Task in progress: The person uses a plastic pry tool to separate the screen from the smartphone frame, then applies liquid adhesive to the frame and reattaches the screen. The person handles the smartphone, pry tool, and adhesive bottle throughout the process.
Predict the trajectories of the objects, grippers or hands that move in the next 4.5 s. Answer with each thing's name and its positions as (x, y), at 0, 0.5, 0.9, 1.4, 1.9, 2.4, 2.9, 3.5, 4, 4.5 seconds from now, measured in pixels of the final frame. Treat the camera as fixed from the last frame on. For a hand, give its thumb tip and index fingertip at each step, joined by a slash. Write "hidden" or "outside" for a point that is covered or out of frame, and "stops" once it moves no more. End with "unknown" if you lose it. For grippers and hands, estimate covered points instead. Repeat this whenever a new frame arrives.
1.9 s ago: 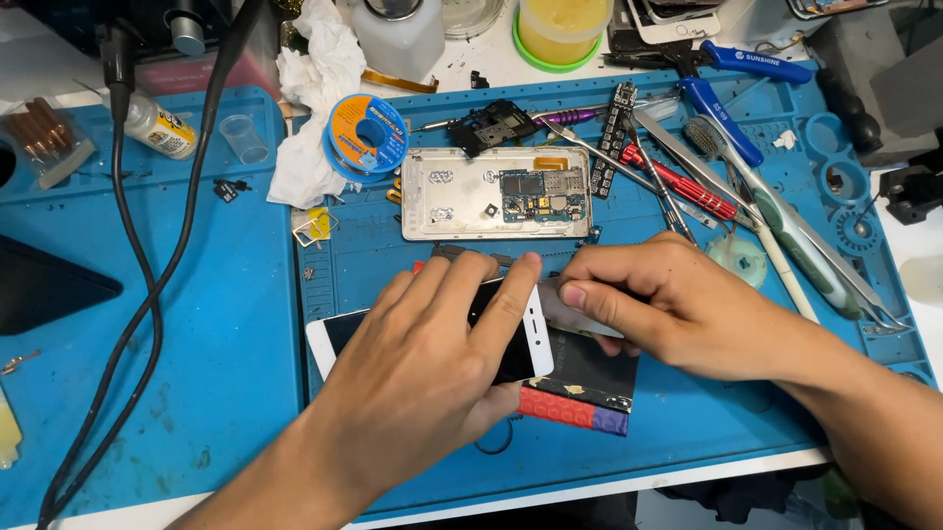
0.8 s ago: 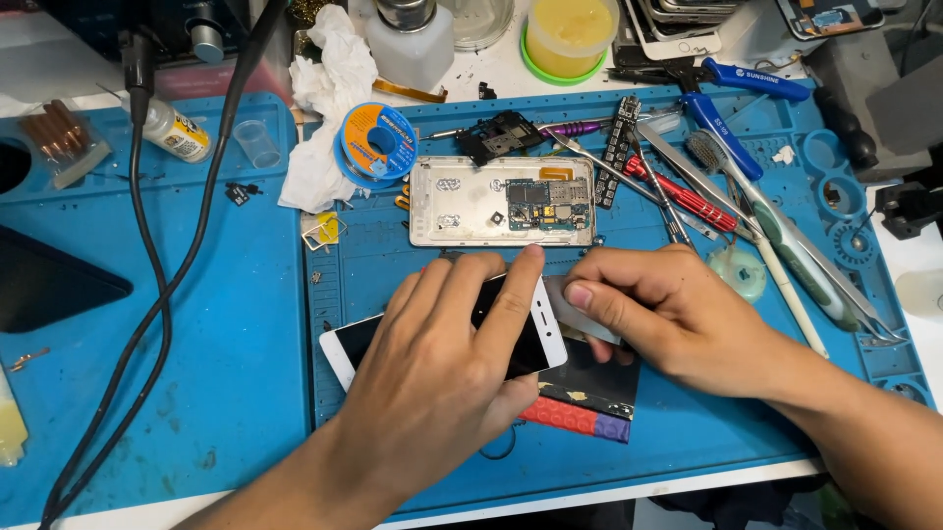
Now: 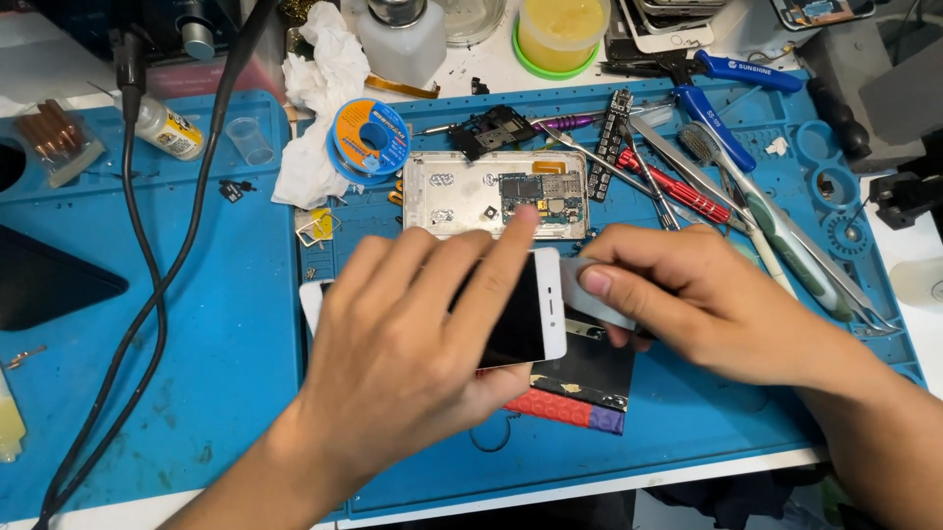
white smartphone screen assembly: (433, 319) (438, 321) (443, 326) (439, 325) (427, 324) (443, 336) (442, 333) (432, 332) (445, 340) (450, 345)
flat pry tool with black handle: (610, 305) (615, 308) (612, 310) (617, 315) (613, 321) (611, 321) (618, 324) (623, 335) (627, 361) (626, 374)
left hand: (538, 351)/(529, 211) (535, 330)/(521, 230) (552, 324)/(512, 231) (545, 327)/(514, 233) (517, 335)/(514, 231) (557, 327)/(510, 232) (533, 331)/(516, 236) (514, 347)/(526, 244) (518, 383)/(548, 281) (514, 383)/(556, 293)
right hand: (592, 282)/(579, 308) (587, 283)/(579, 318) (581, 282)/(583, 326) (585, 286)/(587, 331) (581, 295)/(588, 340) (579, 290)/(583, 339) (584, 296)/(591, 342) (588, 311)/(613, 351) (594, 349)/(630, 388) (590, 364)/(621, 397)

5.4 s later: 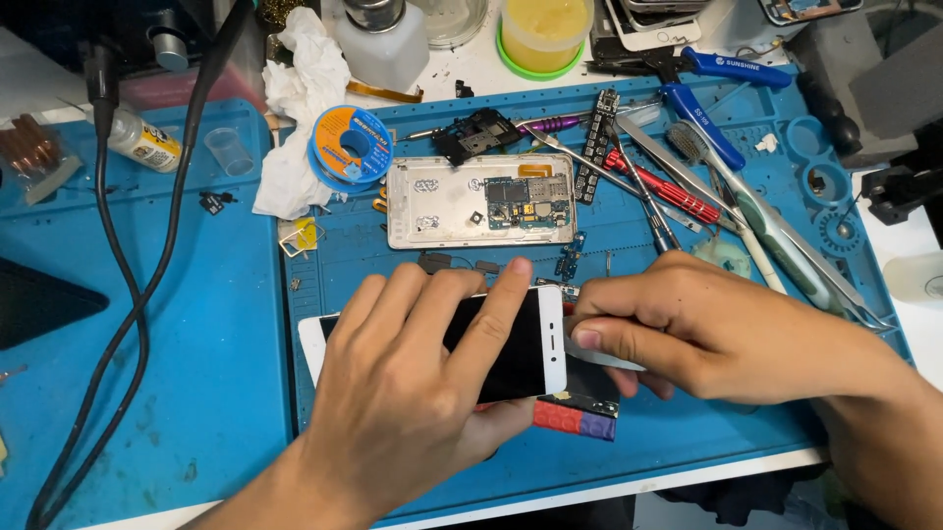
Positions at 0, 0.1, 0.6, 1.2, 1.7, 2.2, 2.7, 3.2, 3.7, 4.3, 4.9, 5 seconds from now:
white smartphone screen assembly: (433, 353) (435, 353) (427, 329) (439, 354) (436, 356) (433, 355) (434, 353) (432, 352) (434, 347) (468, 343) (478, 419) (479, 422)
flat pry tool with black handle: (616, 355) (616, 351) (615, 341) (611, 379) (611, 372) (614, 362) (614, 355) (609, 351) (608, 349) (738, 283) (612, 195) (597, 208)
left hand: (533, 359)/(527, 264) (528, 358)/(518, 260) (510, 348)/(521, 244) (511, 393)/(548, 300) (521, 399)/(541, 291) (535, 362)/(531, 271) (532, 357)/(519, 262) (530, 348)/(508, 254) (544, 343)/(504, 248) (534, 399)/(519, 260) (510, 334)/(575, 419) (507, 340)/(580, 421)
right hand: (578, 343)/(612, 382) (575, 339)/(606, 374) (583, 320)/(604, 371) (580, 371)/(608, 406) (581, 360)/(606, 396) (578, 347)/(601, 381) (575, 335)/(597, 374) (571, 326)/(594, 368) (569, 317)/(590, 364) (758, 250)/(627, 205) (610, 342)/(582, 309) (608, 348)/(575, 311)

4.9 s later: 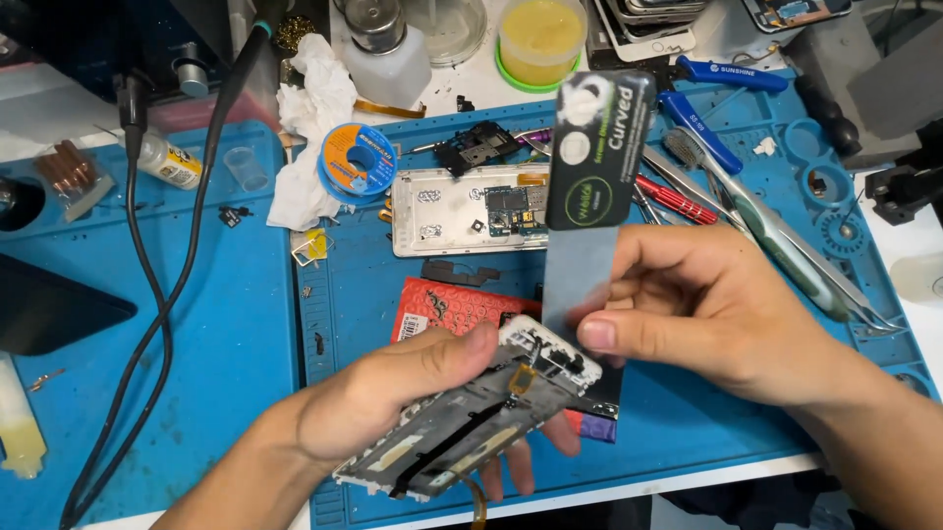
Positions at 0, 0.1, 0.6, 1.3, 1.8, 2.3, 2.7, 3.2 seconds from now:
white smartphone screen assembly: (469, 412) (470, 415) (460, 436) (467, 426) (487, 413) (497, 401) (524, 371) (456, 336)
flat pry tool with black handle: (592, 199) (578, 211) (621, 233) (669, 229) (687, 211) (709, 201) (673, 192) (669, 213)
left hand: (497, 330)/(564, 414) (495, 337)/(569, 416) (510, 336)/(544, 475) (509, 329)/(561, 443) (498, 318)/(581, 394) (476, 309)/(577, 396) (503, 389)/(577, 367) (564, 387)/(493, 236)
right hand: (593, 338)/(567, 308) (591, 344)/(561, 310) (587, 371)/(570, 348) (595, 346)/(571, 331) (601, 314)/(585, 311) (610, 299)/(611, 316) (644, 310)/(597, 245) (750, 331)/(719, 265)

